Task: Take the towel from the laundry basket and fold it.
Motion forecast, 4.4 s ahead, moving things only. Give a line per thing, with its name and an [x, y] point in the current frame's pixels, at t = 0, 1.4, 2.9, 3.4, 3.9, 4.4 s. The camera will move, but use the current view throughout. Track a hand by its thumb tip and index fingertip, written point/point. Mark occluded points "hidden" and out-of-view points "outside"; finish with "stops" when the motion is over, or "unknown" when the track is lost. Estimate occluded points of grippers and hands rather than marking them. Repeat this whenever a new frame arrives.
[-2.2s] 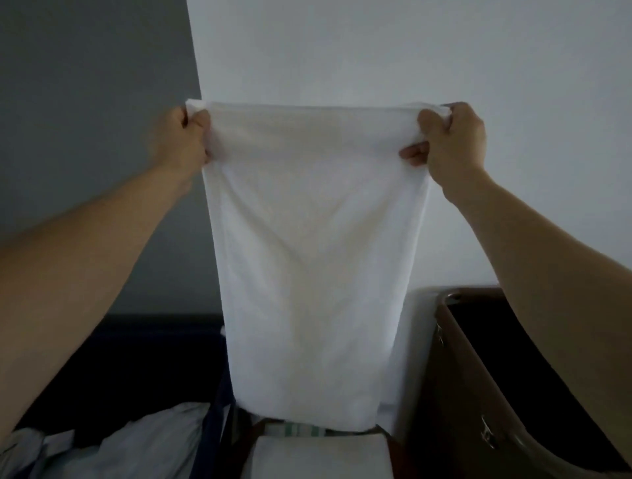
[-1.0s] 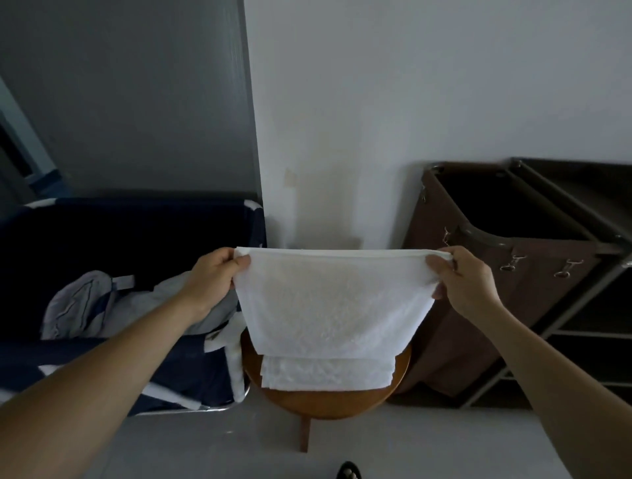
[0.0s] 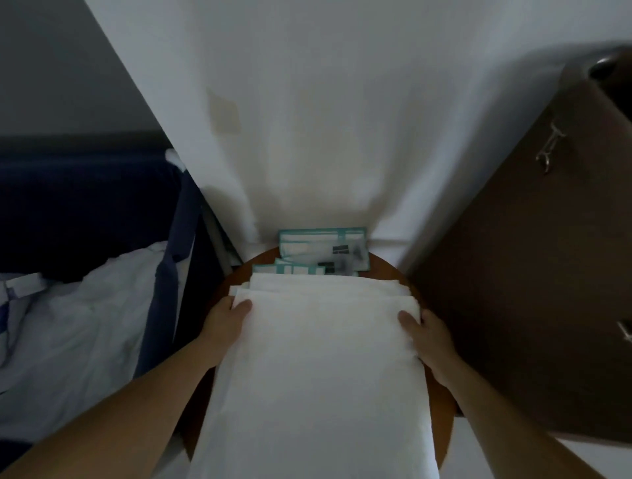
small white towel: [321, 390] [330, 384] [327, 372] [327, 370] [326, 350] [329, 292]
left hand: [247, 301]/[245, 300] [241, 372]/[232, 369] [234, 447]/[217, 452] [237, 461]/[223, 456] [228, 377]/[224, 363] [202, 355]/[204, 340]
right hand: [401, 312]/[403, 315] [407, 407]/[425, 410] [401, 446]/[428, 442] [394, 468]/[422, 478] [397, 386]/[403, 377] [433, 337]/[436, 327]

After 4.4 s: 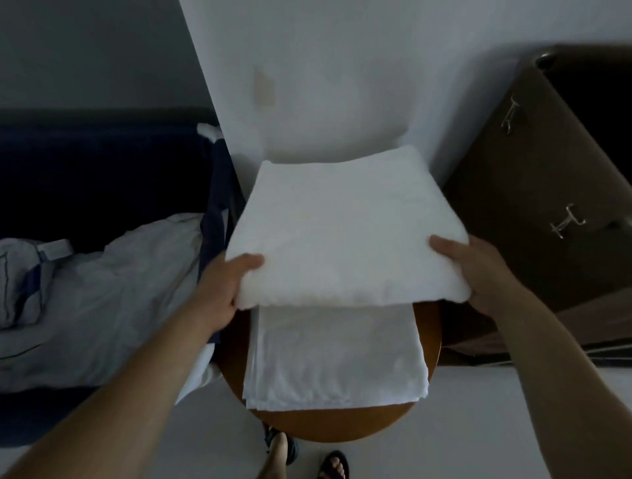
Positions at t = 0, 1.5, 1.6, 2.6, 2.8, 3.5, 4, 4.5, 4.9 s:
small white towel: [346, 232] [343, 291] stops
large white towel: [143, 277] [143, 277] [143, 277] [143, 277] [143, 277] [103, 259] [80, 209] [64, 118] outside
left hand: [263, 259]/[263, 250] [304, 361]/[297, 325] [303, 357]/[295, 320] [94, 285]/[93, 271] [122, 295]/[119, 283] [106, 270]/[125, 261] [38, 136]/[59, 153] [2, 105]/[34, 76] [74, 21]/[88, 18]
right hand: [430, 239]/[431, 235] [369, 357]/[377, 322] [367, 352]/[376, 317] [144, 288]/[149, 257] [160, 298]/[157, 271] [97, 262]/[92, 251] [57, 254]/[105, 186] [12, 78]/[34, 39] outside

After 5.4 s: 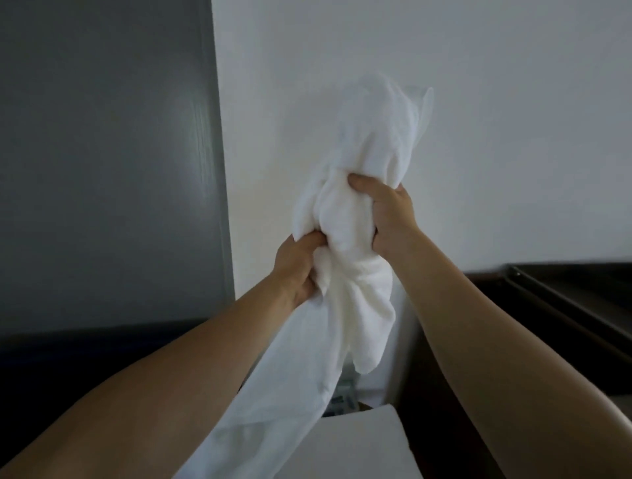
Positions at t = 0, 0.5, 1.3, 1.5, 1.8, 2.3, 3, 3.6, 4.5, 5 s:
large white towel: [341, 267] [381, 377] [366, 442] [353, 433] [357, 429] [385, 427] [390, 419] [401, 367] [404, 389] [411, 374]
left hand: [329, 237]/[330, 236] [360, 390]/[348, 370] [355, 394]/[356, 393] [348, 362]/[352, 366] [343, 343]/[351, 340] [385, 378]/[389, 343] [378, 317]/[369, 334] [324, 327]/[327, 351] [372, 268]/[367, 289] [361, 334]/[355, 354]
right hand: [345, 181]/[360, 176] [377, 311]/[380, 297] [381, 360]/[382, 364] [378, 371]/[382, 354] [363, 413]/[375, 357] [390, 328]/[385, 347] [400, 313]/[401, 324] [438, 225]/[440, 240] [407, 271]/[395, 264] [421, 226]/[425, 241]

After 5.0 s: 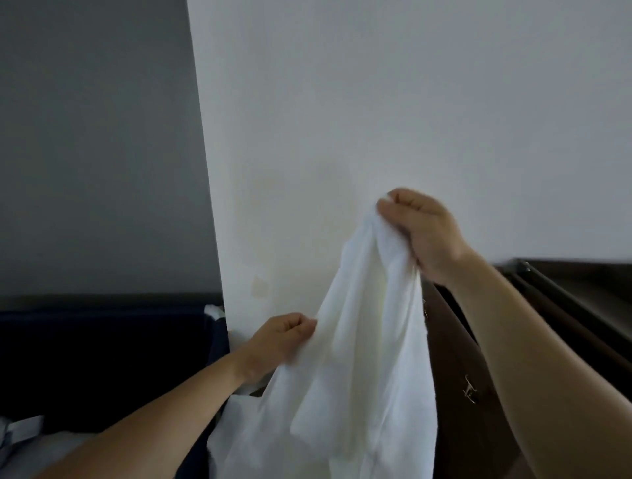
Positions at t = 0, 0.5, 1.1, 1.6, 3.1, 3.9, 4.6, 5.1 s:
large white towel: [360, 365] [318, 387] [324, 386] [321, 409] [347, 386] [330, 426] [319, 377] [312, 337]
left hand: [317, 319]/[314, 339] [337, 253]/[327, 271] [319, 254]/[314, 276] [322, 283]/[321, 295] [282, 317]/[278, 325] [326, 301]/[344, 322] [307, 241]/[314, 259] [297, 158]/[308, 164]
right hand: [376, 204]/[381, 222] [332, 286]/[340, 295] [341, 284]/[350, 289] [327, 322]/[316, 317] [385, 264]/[394, 279] [336, 302]/[325, 304] [325, 301]/[337, 283] [341, 232]/[334, 226]

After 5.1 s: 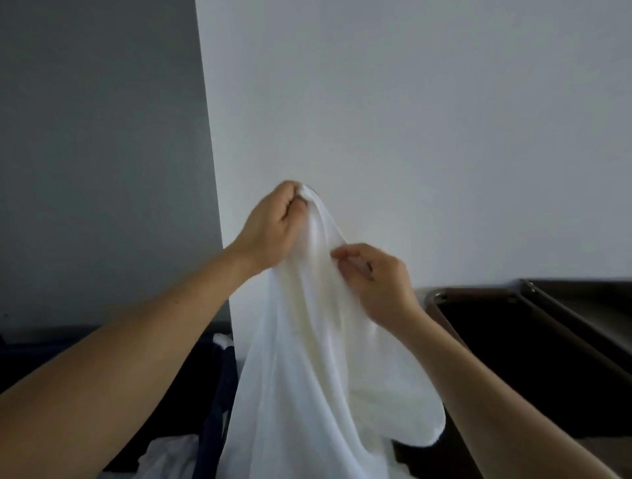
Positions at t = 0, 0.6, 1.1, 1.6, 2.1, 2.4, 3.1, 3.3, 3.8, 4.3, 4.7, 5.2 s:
large white towel: [316, 360] [312, 383] [301, 357] [289, 359] [286, 356] [283, 364] [300, 370] [295, 369] [299, 370] [296, 372] [305, 381] [318, 404]
left hand: [299, 195]/[308, 200] [328, 235]/[337, 238] [278, 179]/[287, 181] [282, 188]/[293, 191] [250, 190]/[256, 194] [243, 194]/[246, 204] [191, 214]/[194, 218] [205, 208]/[208, 215] [211, 204]/[214, 212] [221, 201]/[225, 211] [226, 234]/[226, 238] [334, 305]/[328, 314]
right hand: [341, 259]/[334, 255] [316, 308]/[327, 331] [331, 316]/[340, 315] [327, 342]/[327, 350] [355, 334]/[356, 326] [353, 349]/[350, 359] [370, 315]/[376, 319] [369, 339]/[375, 349] [384, 333]/[389, 342] [368, 356]/[377, 366] [384, 322]/[391, 322] [341, 313]/[348, 307]

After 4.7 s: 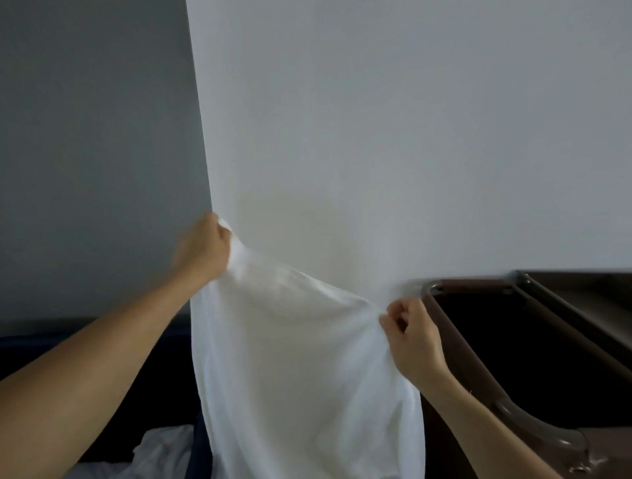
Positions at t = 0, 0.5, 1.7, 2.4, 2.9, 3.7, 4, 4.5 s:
large white towel: [301, 375] [315, 399] [297, 357] [291, 370] [298, 397] [335, 427] [332, 437] [312, 416]
left hand: [219, 225]/[218, 229] [332, 299]/[325, 307] [228, 215]/[225, 223] [228, 239]/[224, 244] [226, 268]/[227, 291] [345, 304]/[345, 314] [343, 308]/[345, 327] [315, 307]/[316, 306]
right hand: [382, 315]/[389, 316] [338, 307]/[346, 301] [406, 316]/[423, 339] [433, 323]/[435, 325] [445, 328]/[442, 337] [353, 310]/[356, 322] [348, 317]/[341, 323] [354, 324]/[337, 310]

